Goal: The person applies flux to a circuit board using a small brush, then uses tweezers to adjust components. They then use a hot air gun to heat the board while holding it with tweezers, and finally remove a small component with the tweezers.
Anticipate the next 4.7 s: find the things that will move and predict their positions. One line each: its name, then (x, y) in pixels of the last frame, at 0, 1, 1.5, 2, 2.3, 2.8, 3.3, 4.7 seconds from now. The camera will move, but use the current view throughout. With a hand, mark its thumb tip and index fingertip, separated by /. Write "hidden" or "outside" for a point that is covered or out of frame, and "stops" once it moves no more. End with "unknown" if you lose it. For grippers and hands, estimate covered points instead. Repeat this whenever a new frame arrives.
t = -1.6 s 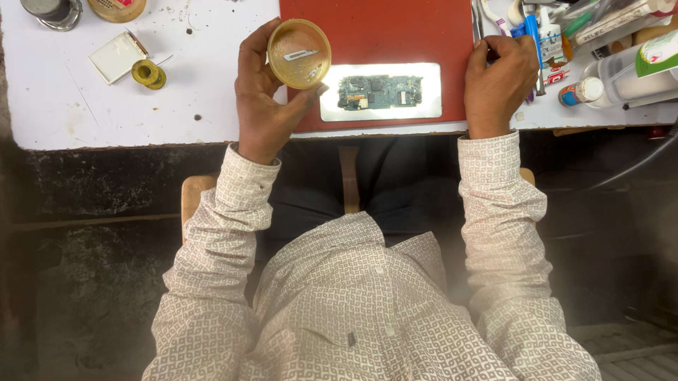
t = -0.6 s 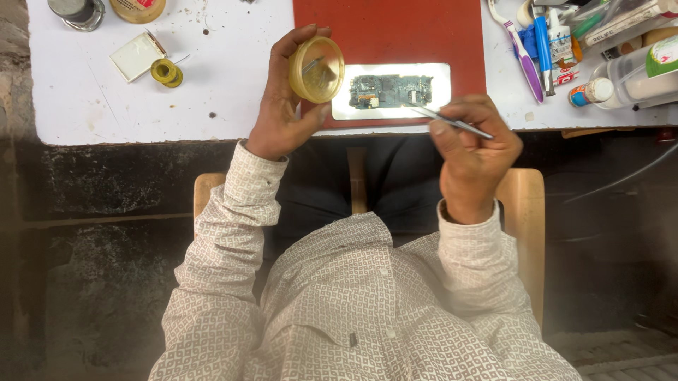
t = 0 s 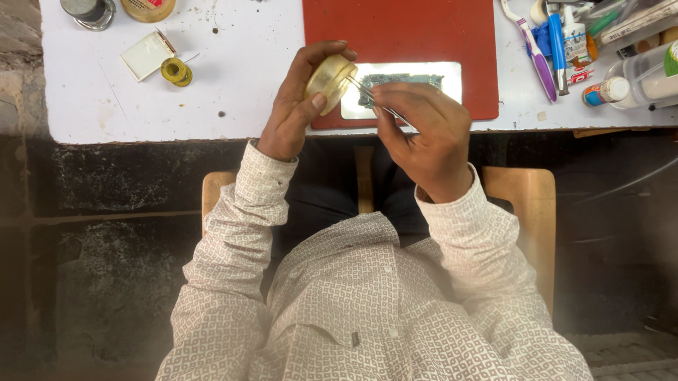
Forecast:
small open yellow flux tub: (331, 85) (325, 80) (326, 78) (325, 78) (325, 79) (315, 79) (331, 90) (316, 91)
curved metal tweezers: (379, 102) (375, 107) (370, 113) (369, 114) (375, 112) (379, 113) (368, 113) (368, 120)
left hand: (325, 103)/(338, 48) (307, 89)/(324, 38) (305, 87)/(323, 38) (303, 87)/(323, 39) (303, 87)/(323, 38) (289, 86)/(322, 43) (312, 104)/(339, 56) (290, 81)/(325, 59)
right hand: (379, 101)/(377, 93) (368, 107)/(367, 95) (359, 113)/(360, 102) (360, 116)/(361, 105) (365, 112)/(366, 101) (372, 116)/(377, 104) (360, 111)/(360, 104) (359, 120)/(364, 108)

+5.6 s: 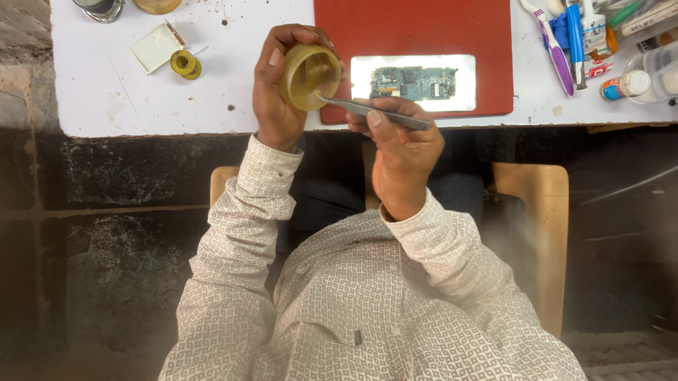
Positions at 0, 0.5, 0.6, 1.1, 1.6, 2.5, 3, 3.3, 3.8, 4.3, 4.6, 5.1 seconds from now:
small open yellow flux tub: (311, 77) (269, 46) (256, 42) (232, 42) (225, 42) stops
curved metal tweezers: (373, 112) (432, 128) (448, 129) (450, 115) (459, 109) (453, 100) (452, 100) (453, 101) (456, 91) (459, 69) (453, 68) (454, 67)
left hand: (276, 53)/(310, 42) (242, 27)/(262, 22) (225, 21)/(246, 15) (227, 20)/outside (380, 99)/(378, 83) stops
right hand: (374, 116)/(374, 102) (424, 134)/(434, 120) (440, 132)/(448, 120) (445, 115)/(450, 108) (452, 108)/(462, 103) (444, 101)/(458, 100) (443, 101)/(454, 99) (447, 104)/(456, 103) (449, 90)/(475, 74) (457, 64)/(486, 38) (454, 60)/(480, 31) (453, 61)/(481, 25)

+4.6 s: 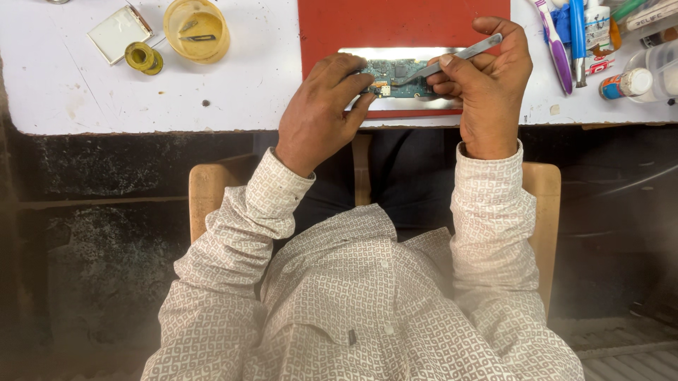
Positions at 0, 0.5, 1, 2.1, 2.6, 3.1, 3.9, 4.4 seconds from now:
curved metal tweezers: (447, 61) (449, 60) (450, 58) (456, 95) (443, 102) (405, 131) (458, 99) (454, 70)
right hand: (449, 54)/(477, 22) (448, 54)/(478, 15) (451, 51)/(485, 14) (452, 96)/(480, 90) (443, 100)/(468, 102) (396, 136)/(397, 136) (455, 98)/(467, 87) (451, 63)/(486, 38)

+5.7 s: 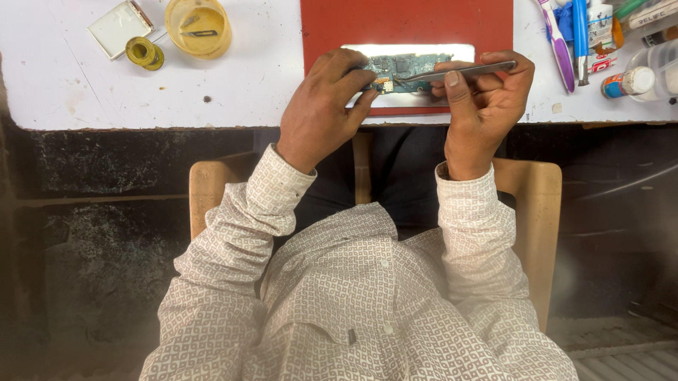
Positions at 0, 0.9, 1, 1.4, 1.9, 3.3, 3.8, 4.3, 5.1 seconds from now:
curved metal tweezers: (456, 72) (449, 85) (448, 93) (440, 106) (455, 83) (451, 85) (452, 86) (452, 86) (448, 105)
right hand: (450, 69)/(485, 62) (440, 78)/(474, 74) (438, 86)/(470, 83) (433, 99)/(461, 102) (449, 80)/(489, 74) (450, 83)/(487, 84) (448, 85)/(487, 83) (448, 86)/(486, 84) (443, 105)/(476, 105)

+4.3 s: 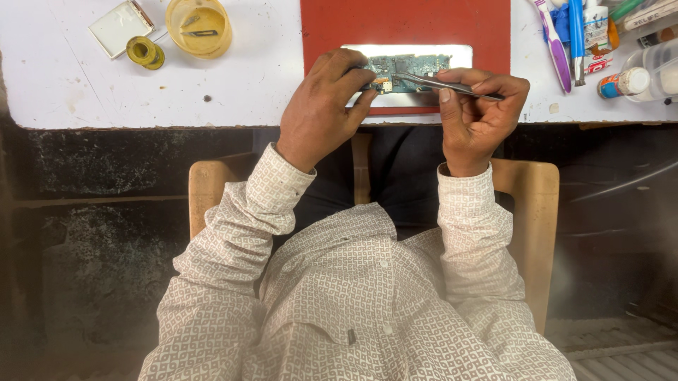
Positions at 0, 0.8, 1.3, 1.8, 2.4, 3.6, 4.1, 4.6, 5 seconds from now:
curved metal tweezers: (450, 86) (447, 105) (425, 117) (431, 127) (431, 116) (448, 108) (454, 89) (456, 83) (455, 82)
right hand: (446, 86)/(484, 84) (441, 105)/(474, 104) (414, 112)/(444, 106) (421, 114)/(433, 110) (425, 108)/(427, 107) (441, 100)/(462, 92) (450, 83)/(494, 67) (452, 77)/(497, 57) (455, 75)/(497, 59)

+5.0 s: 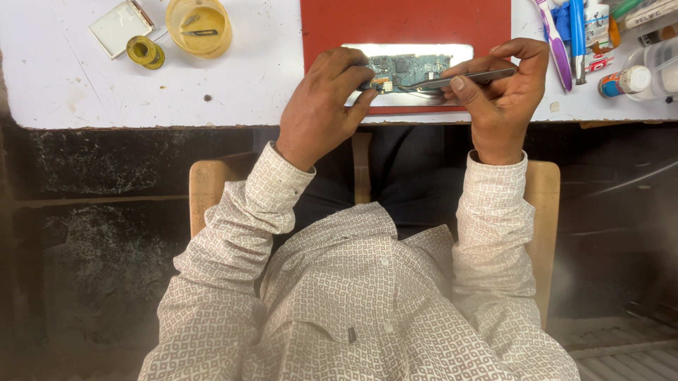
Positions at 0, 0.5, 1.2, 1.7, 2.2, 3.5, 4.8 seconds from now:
curved metal tweezers: (456, 80) (453, 62) (450, 78) (441, 101) (443, 104) (442, 108) (454, 60)
right hand: (455, 74)/(498, 57) (452, 56)/(487, 40) (452, 67)/(484, 62) (439, 95)/(456, 101) (442, 98)/(457, 106) (442, 105)/(464, 113) (454, 54)/(490, 42)

